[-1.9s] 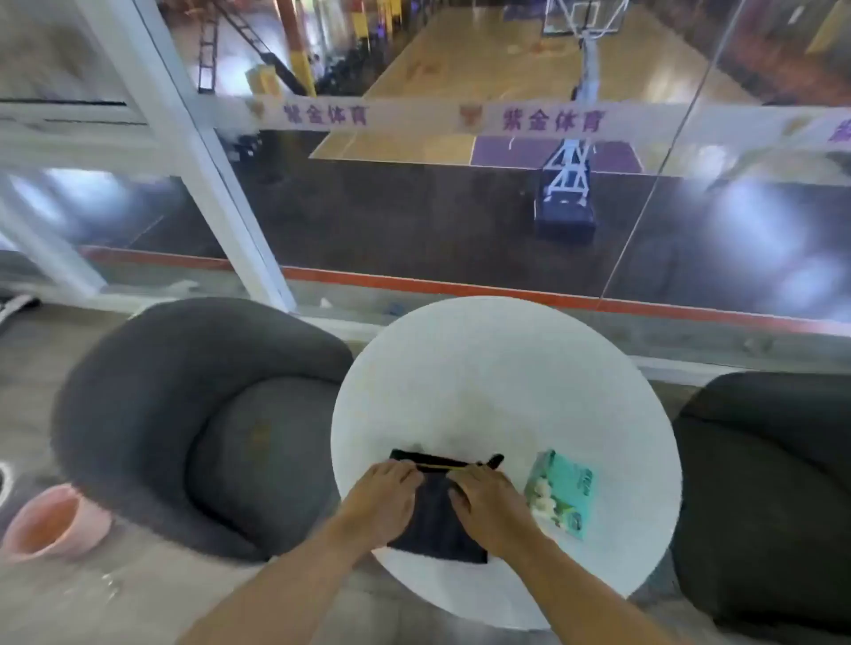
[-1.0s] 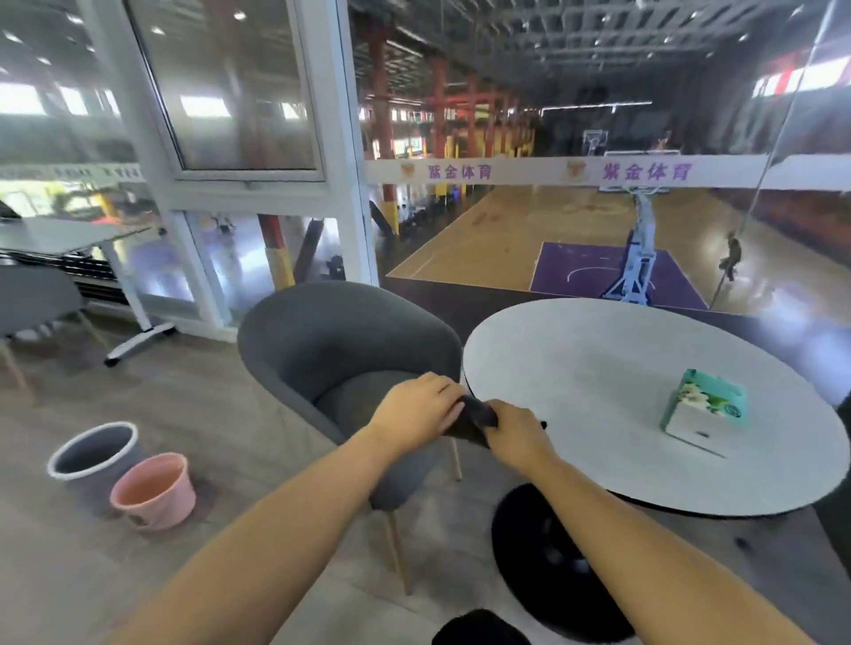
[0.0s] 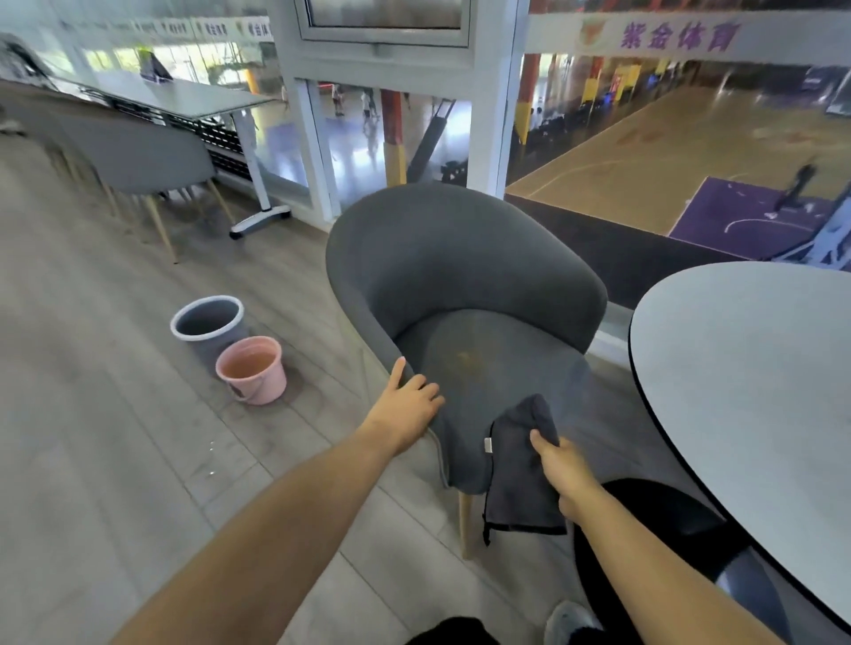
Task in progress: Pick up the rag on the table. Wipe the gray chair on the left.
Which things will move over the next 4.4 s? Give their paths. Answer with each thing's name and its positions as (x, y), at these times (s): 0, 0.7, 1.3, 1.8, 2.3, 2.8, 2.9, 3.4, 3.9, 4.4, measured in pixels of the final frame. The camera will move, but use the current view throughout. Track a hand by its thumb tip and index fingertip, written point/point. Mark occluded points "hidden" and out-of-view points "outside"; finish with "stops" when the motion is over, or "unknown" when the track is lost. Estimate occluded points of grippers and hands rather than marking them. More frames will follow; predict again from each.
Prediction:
dark gray rag with black and yellow trim: (524, 468) (412, 472) (416, 494) (385, 425) (389, 482) (390, 546) (385, 547) (368, 538) (364, 444) (397, 396)
left hand: (416, 411)/(433, 394) (340, 523)/(340, 503) (328, 452)/(313, 410) (317, 451)/(309, 410) (309, 453)/(299, 410) (257, 473)/(256, 430) (252, 475)/(252, 431) (262, 449)/(270, 410) (261, 445)/(270, 412) (265, 437)/(270, 409)
right hand: (533, 432)/(529, 438) (396, 479)/(412, 450) (374, 517)/(373, 480) (349, 425)/(355, 401) (354, 490)/(360, 463) (350, 567)/(359, 537) (345, 569)/(354, 535) (327, 539)/(339, 509) (336, 433)/(344, 409) (375, 392)/(383, 378)

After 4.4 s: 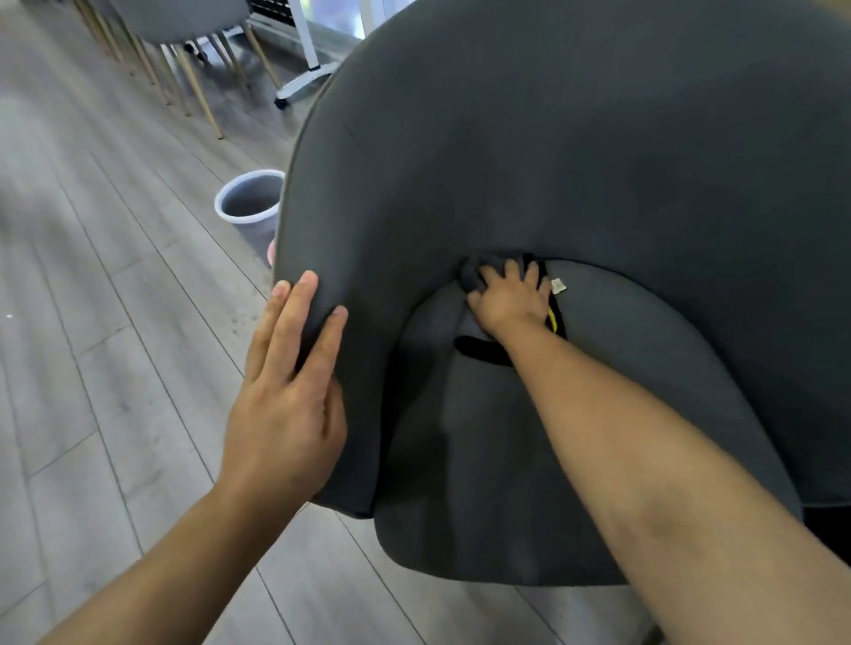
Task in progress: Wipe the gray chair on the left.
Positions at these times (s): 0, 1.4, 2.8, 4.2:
dark gray rag with black and yellow trim: (508, 299) (582, 458) (620, 520) (597, 418)
left hand: (325, 357)/(331, 310) (458, 450)/(456, 413) (482, 480)/(485, 452) (466, 405)/(477, 394)
right hand: (473, 292)/(482, 274) (596, 469)/(563, 419) (631, 545)/(581, 523) (599, 438)/(569, 416)

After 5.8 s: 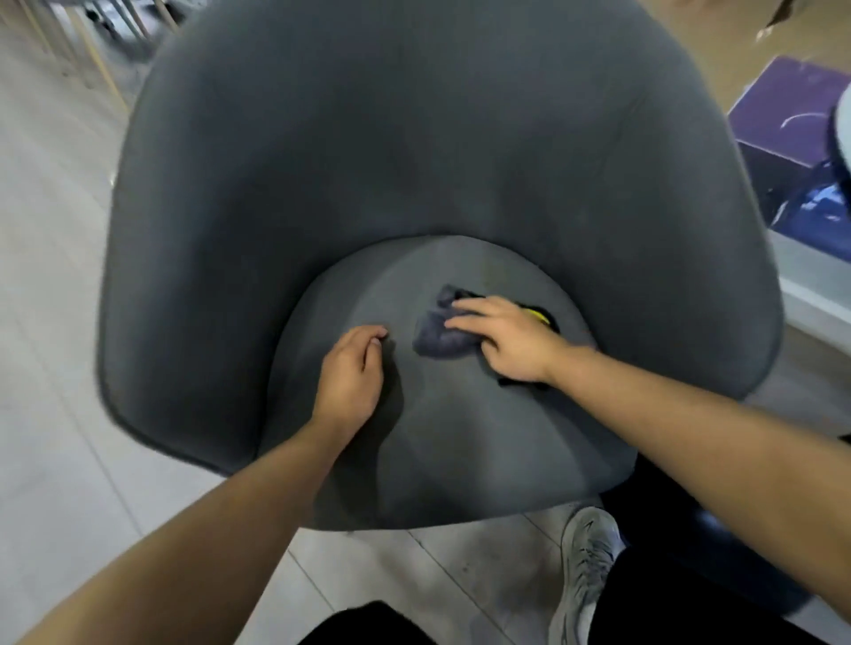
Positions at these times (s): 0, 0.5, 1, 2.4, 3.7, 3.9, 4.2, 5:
dark gray rag with black and yellow trim: (472, 330) (540, 569) (513, 226) (542, 361) (599, 458) (553, 352) (508, 363) (261, 566)
left hand: (370, 344)/(382, 340) (398, 441)/(408, 434) (427, 342)/(427, 340) (443, 383)/(441, 384) (358, 461)/(366, 456) (326, 460)/(333, 447) (293, 514)/(303, 485) (157, 577)/(176, 529)
right hand: (488, 342)/(454, 326) (568, 576)/(510, 564) (547, 230)/(506, 199) (586, 355)/(537, 327) (638, 485)/(609, 431) (584, 367)/(571, 306) (513, 375)/(502, 334) (285, 563)/(255, 497)

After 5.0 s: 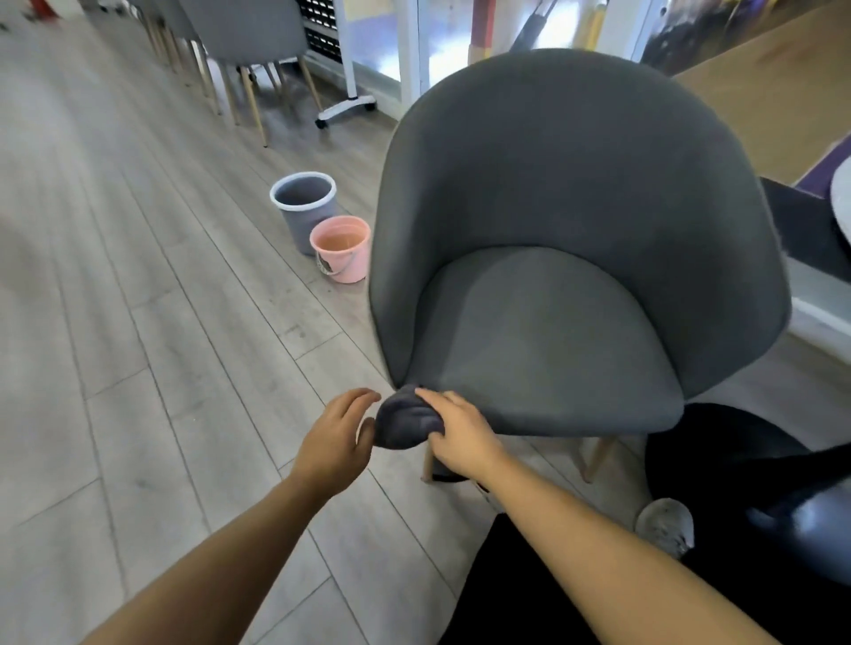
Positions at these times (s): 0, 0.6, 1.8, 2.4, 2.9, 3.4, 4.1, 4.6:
dark gray rag with black and yellow trim: (423, 428) (487, 388) (636, 381) (563, 391) (460, 381) (622, 359) (458, 342) (621, 337)
left hand: (370, 417)/(377, 396) (446, 367)/(458, 354) (469, 394)/(467, 380) (427, 411)/(429, 386) (392, 331)/(403, 306) (408, 242)/(405, 220) stops
right hand: (439, 428)/(420, 388) (487, 401)/(483, 343) (614, 398)/(630, 373) (510, 388)/(533, 364) (413, 399)/(424, 359) (602, 359)/(617, 337) (425, 344)/(429, 322) (606, 333)/(616, 315)

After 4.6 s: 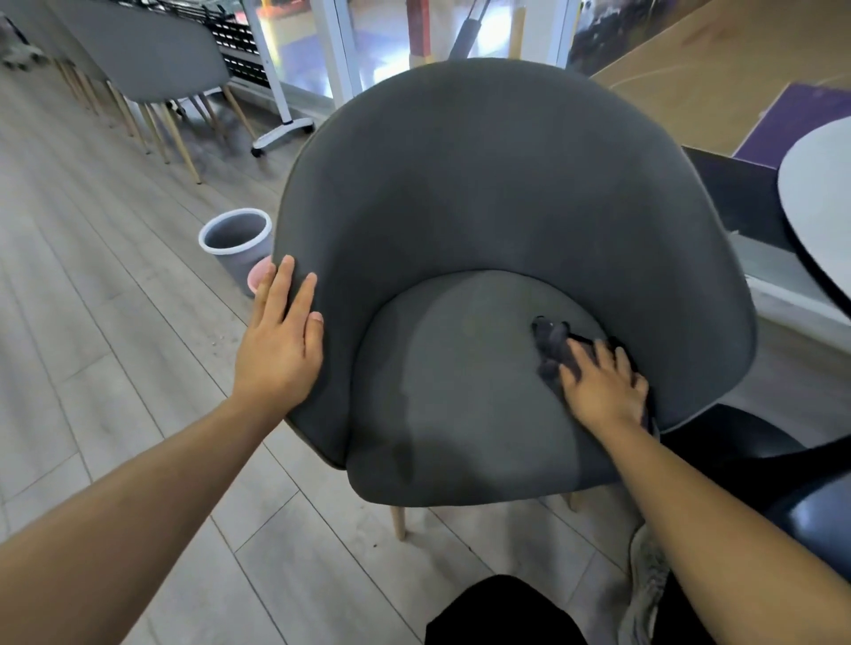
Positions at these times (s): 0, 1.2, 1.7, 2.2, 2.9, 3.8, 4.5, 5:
dark gray rag with black and yellow trim: (581, 368) (569, 337) (403, 340) (535, 315) (406, 323) (436, 299) (510, 292) (490, 307)
left hand: (311, 309)/(305, 275) (336, 281)/(328, 251) (336, 277)/(330, 250) (338, 278)/(333, 255) (335, 276)/(333, 253) (338, 274)/(338, 252) (336, 274)/(337, 258) (335, 275)/(336, 260)
right hand: (564, 367)/(573, 343) (554, 333)/(564, 313) (359, 341)/(375, 316) (512, 309)/(521, 292) (371, 326)/(385, 304) (405, 292)/(418, 281) (485, 287)/(496, 279) (465, 313)/(472, 292)

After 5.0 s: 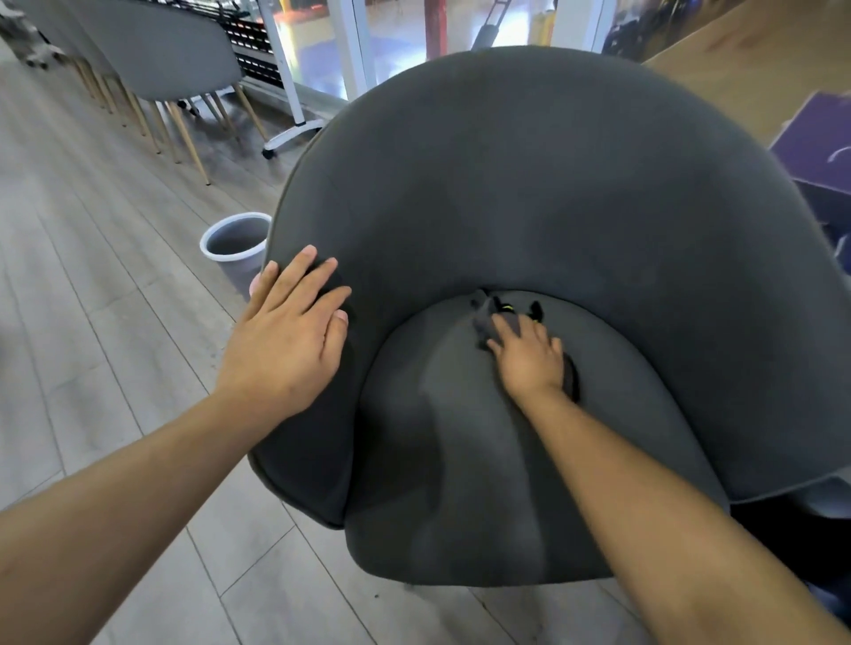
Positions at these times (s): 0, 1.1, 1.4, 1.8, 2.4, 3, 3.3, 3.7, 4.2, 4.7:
dark gray rag with black and yellow trim: (519, 336) (630, 384) (567, 400) (427, 440) (521, 462) (577, 457) (658, 446) (638, 436) (374, 428) (328, 318)
left hand: (338, 306)/(341, 285) (343, 315)/(345, 289) (340, 357)/(343, 325) (338, 355)/(339, 326) (338, 355)/(340, 329) (336, 354)/(338, 326) (336, 355)/(340, 326) (332, 353)/(344, 323) (311, 367)/(320, 302) (281, 349)/(257, 277)
right hand: (489, 342)/(498, 318) (608, 388)/(624, 358) (536, 398)/(550, 369) (409, 466)/(404, 426) (492, 465)/(501, 425) (559, 491)/(566, 449) (639, 478)/(655, 439) (612, 457)/(630, 421) (345, 436)/(370, 413) (303, 356)/(337, 311)

